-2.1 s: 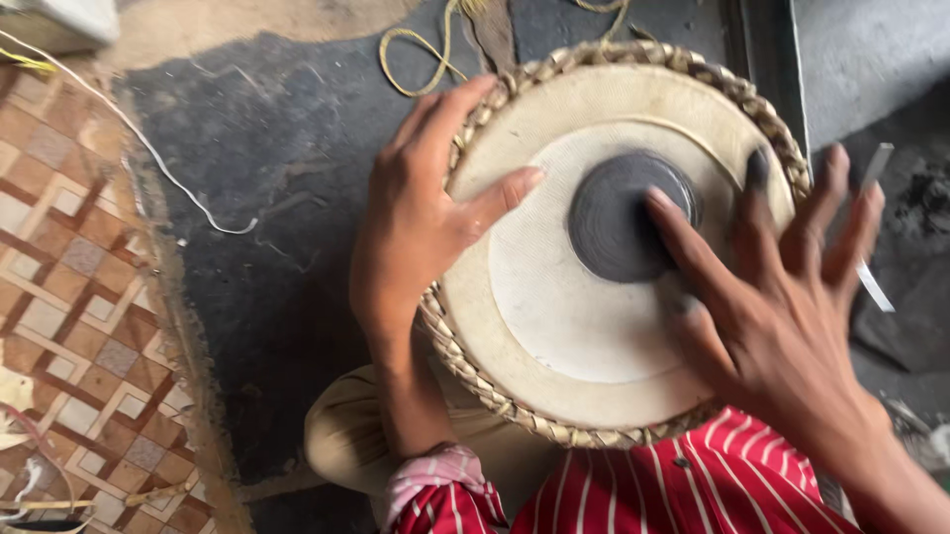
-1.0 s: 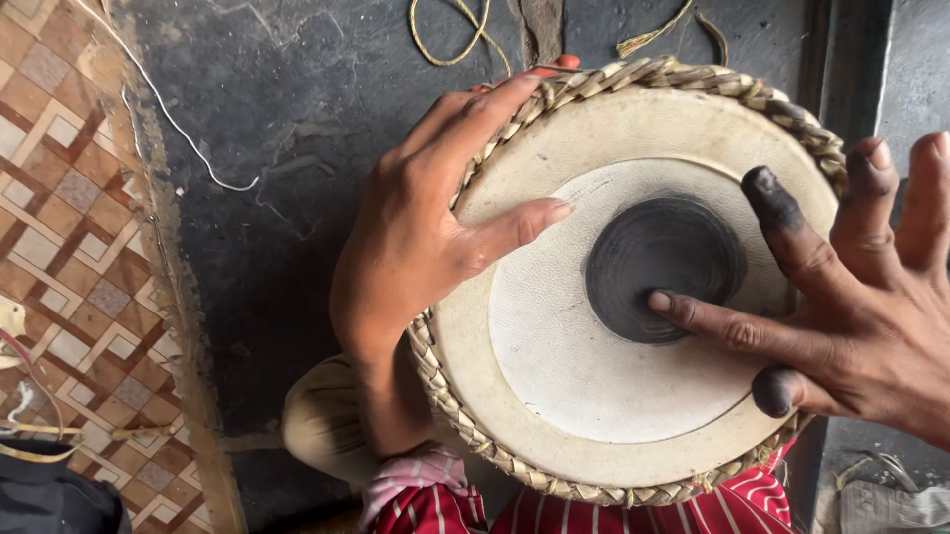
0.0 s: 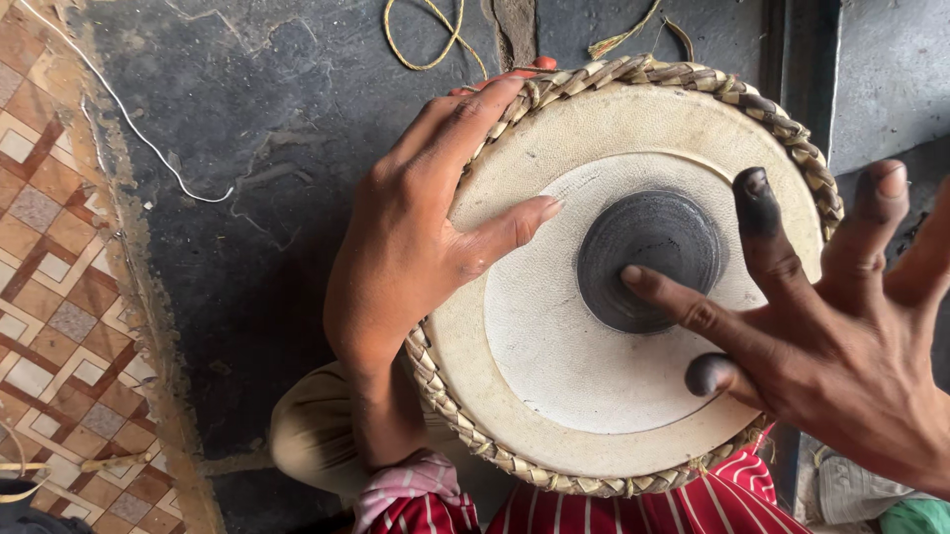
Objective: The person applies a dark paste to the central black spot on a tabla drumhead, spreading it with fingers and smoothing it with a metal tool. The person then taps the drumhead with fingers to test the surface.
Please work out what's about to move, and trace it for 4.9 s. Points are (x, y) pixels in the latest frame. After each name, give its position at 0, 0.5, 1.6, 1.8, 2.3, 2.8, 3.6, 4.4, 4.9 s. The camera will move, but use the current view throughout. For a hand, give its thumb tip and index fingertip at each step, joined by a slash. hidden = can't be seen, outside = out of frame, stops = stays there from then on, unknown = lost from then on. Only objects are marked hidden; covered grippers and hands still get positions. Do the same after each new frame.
tabla drum with braided rim: (623, 276) (619, 277) (615, 279) (614, 275) (600, 289) (603, 297) (606, 301) (622, 309) (619, 293)
left hand: (556, 210)/(515, 76) (554, 209)/(513, 76) (549, 207)/(507, 73) (523, 223)/(474, 108) (538, 189)/(487, 90) (501, 189)/(501, 114) (502, 191)/(502, 121) (487, 204)/(491, 138) (581, 277)/(564, 183)
right hand: (684, 375)/(654, 282) (692, 400)/(657, 298) (697, 344)/(692, 250) (771, 344)/(813, 258) (726, 369)/(701, 280) (654, 389)/(622, 286) (642, 396)/(634, 278) (605, 411)/(596, 296) (870, 337)/(853, 240)

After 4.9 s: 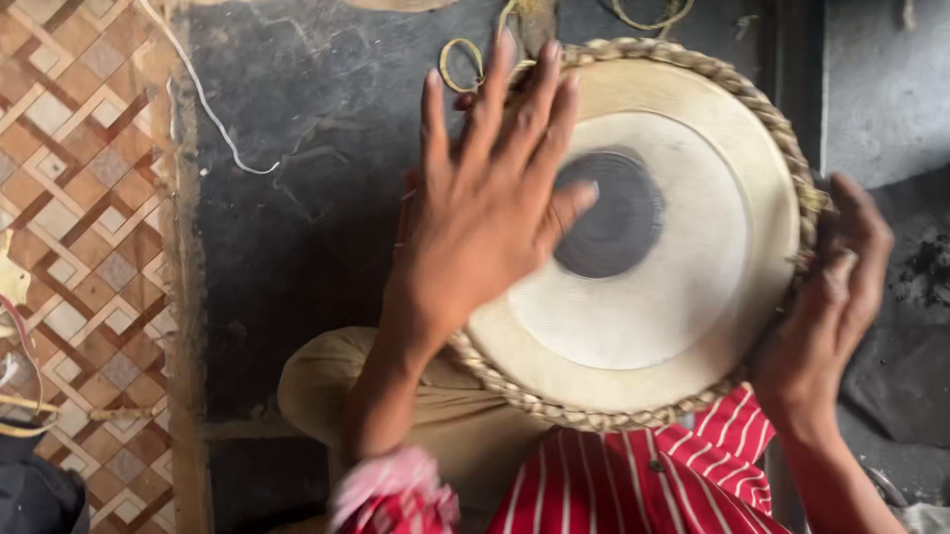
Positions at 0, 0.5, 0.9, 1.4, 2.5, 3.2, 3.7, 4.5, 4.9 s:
tabla drum with braided rim: (616, 234) (626, 230) (630, 231) (651, 226) (623, 209) (633, 205) (635, 187) (635, 175) (628, 176)
left hand: (581, 213)/(570, 120) (657, 283)/(648, 165) (679, 285)/(630, 192) (569, 144)/(551, 23) (501, 123)/(504, 48) (497, 125)/(506, 46) (508, 127)/(501, 53) (532, 143)/(505, 47) (536, 146)/(507, 43)
right hand: (844, 250)/(831, 181) (865, 256)/(842, 231) (860, 251)/(848, 234) (739, 280)/(728, 228) (606, 321)/(592, 230) (721, 379)/(759, 361) (727, 380)/(753, 356) (685, 348)/(699, 300) (666, 301)/(704, 214)

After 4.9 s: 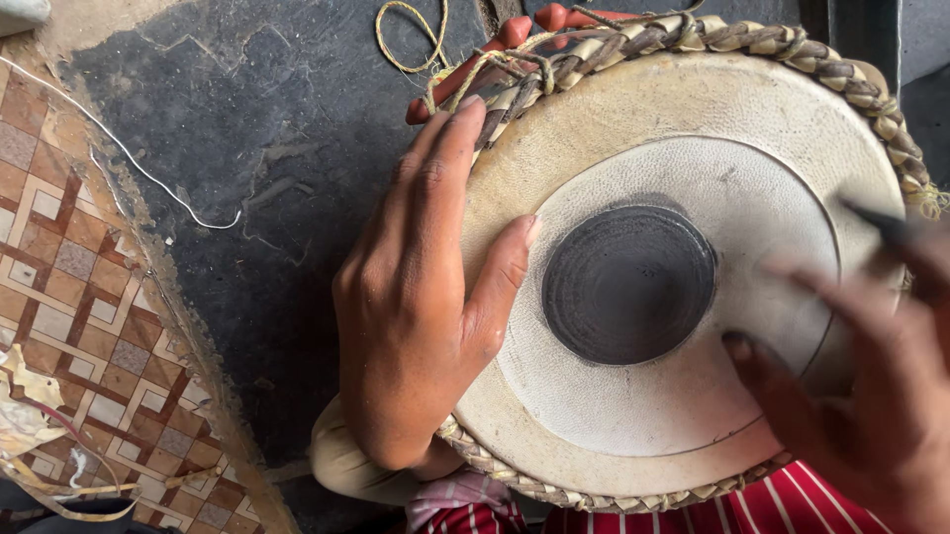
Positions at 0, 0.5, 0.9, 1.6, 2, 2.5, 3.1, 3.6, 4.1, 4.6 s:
tabla drum with braided rim: (677, 263) (663, 273) (664, 278) (662, 283) (662, 284) (665, 285) (665, 287) (664, 290) (666, 292) (661, 303)
left hand: (537, 221)/(464, 105) (529, 221)/(456, 116) (527, 220)/(453, 114) (528, 221)/(453, 126) (528, 218)/(456, 115) (523, 219)/(455, 113) (522, 219)/(454, 111) (520, 215)/(452, 116) (516, 215)/(451, 111) (512, 218)/(446, 111)
right hand: (735, 340)/(781, 247) (685, 298)/(801, 119) (680, 289)/(817, 135) (680, 276)/(820, 128) (684, 261)/(810, 117) unknown

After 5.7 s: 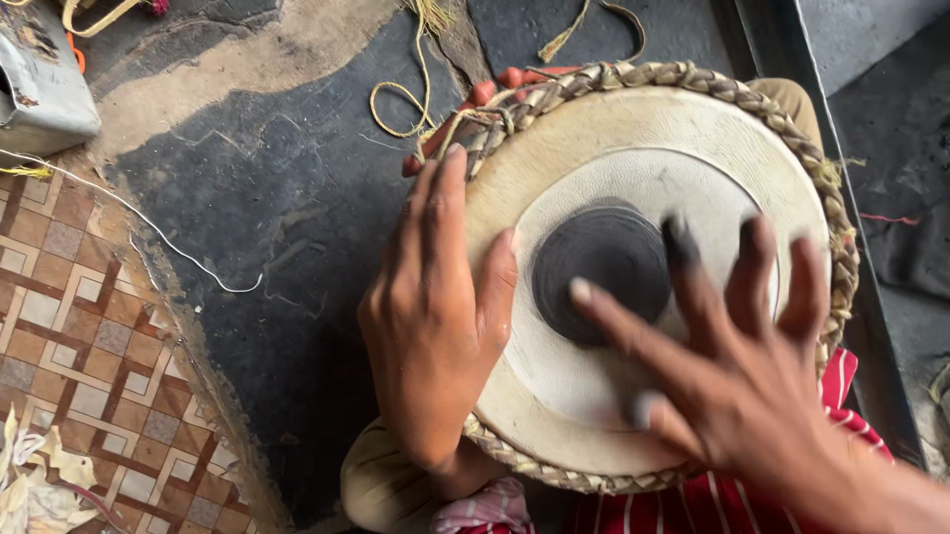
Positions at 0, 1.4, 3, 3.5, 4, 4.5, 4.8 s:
tabla drum with braided rim: (644, 277) (650, 286) (628, 284) (649, 269) (654, 254) (626, 234) (638, 245)
left hand: (507, 229)/(448, 147) (508, 227)/(449, 147) (425, 232)/(409, 182) (437, 225)/(420, 176) (709, 273)/(636, 145) (584, 110)/outside (913, 385)/(939, 284)
right hand: (635, 409)/(604, 290) (648, 351)/(617, 267) (771, 38)/outside (821, 219)/(833, 191) (926, 147)/(820, 62) (828, 200)/(800, 104) (865, 204)/(816, 126)

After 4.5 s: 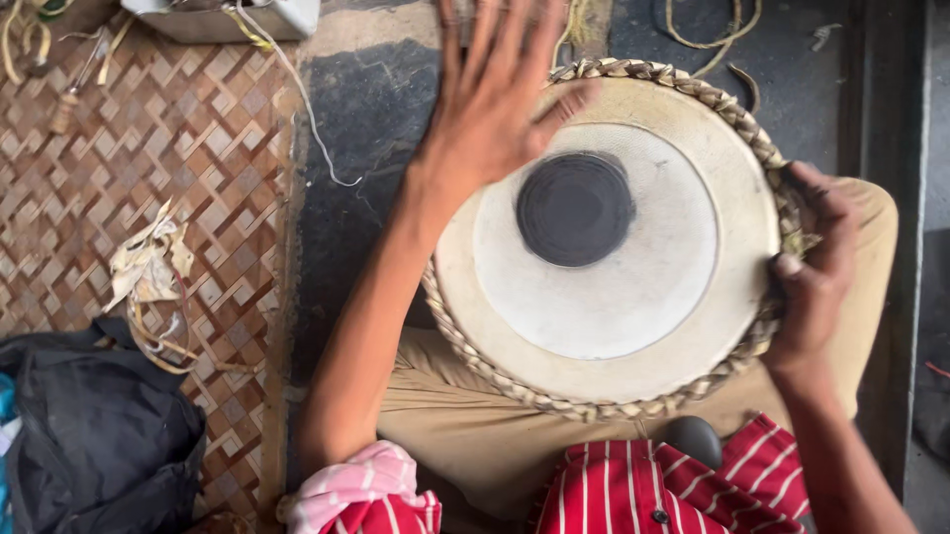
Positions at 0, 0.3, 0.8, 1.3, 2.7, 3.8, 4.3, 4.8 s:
left hand: (604, 119)/(580, 6) (784, 457)/(848, 378) (748, 390)/(783, 285) (730, 463)/(706, 412) (581, 132)/(573, 112) (647, 164)/(669, 131) (609, 126)/(630, 84) (577, 87)/(586, 62)
right hand: (784, 270)/(798, 183) (805, 278)/(801, 204) (796, 274)/(804, 206) (794, 272)/(800, 196) (817, 259)/(826, 189) (817, 265)/(833, 190) (812, 262)/(826, 184) (807, 267)/(819, 189)

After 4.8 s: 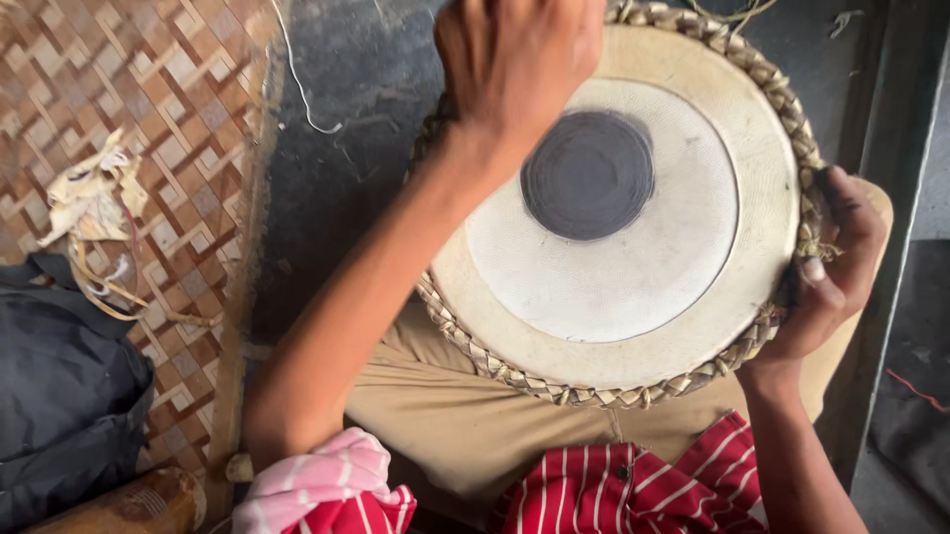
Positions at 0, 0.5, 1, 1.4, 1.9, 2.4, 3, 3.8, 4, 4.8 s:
tabla drum with braided rim: (616, 203) (612, 202) (606, 204) (609, 201) (609, 198) (605, 193) (607, 192) (610, 184) (602, 185) (577, 149)
left hand: (594, 42)/(607, 14) (674, 121)/(698, 102) (695, 135)/(721, 112) (681, 146)/(698, 121) (606, 91)/(608, 42) (555, 48)/(535, 61) (561, 85)/(556, 86) (670, 91)/(690, 56) outside (644, 262)/(625, 213)
right hand: (811, 262)/(831, 183) (816, 264)/(834, 181) (809, 265)/(833, 180) (816, 251)/(841, 178) (812, 264)/(836, 179) (815, 263)/(839, 178) (823, 262)/(845, 185) (806, 263)/(834, 190) (801, 270)/(828, 193) (751, 292)/(809, 219)

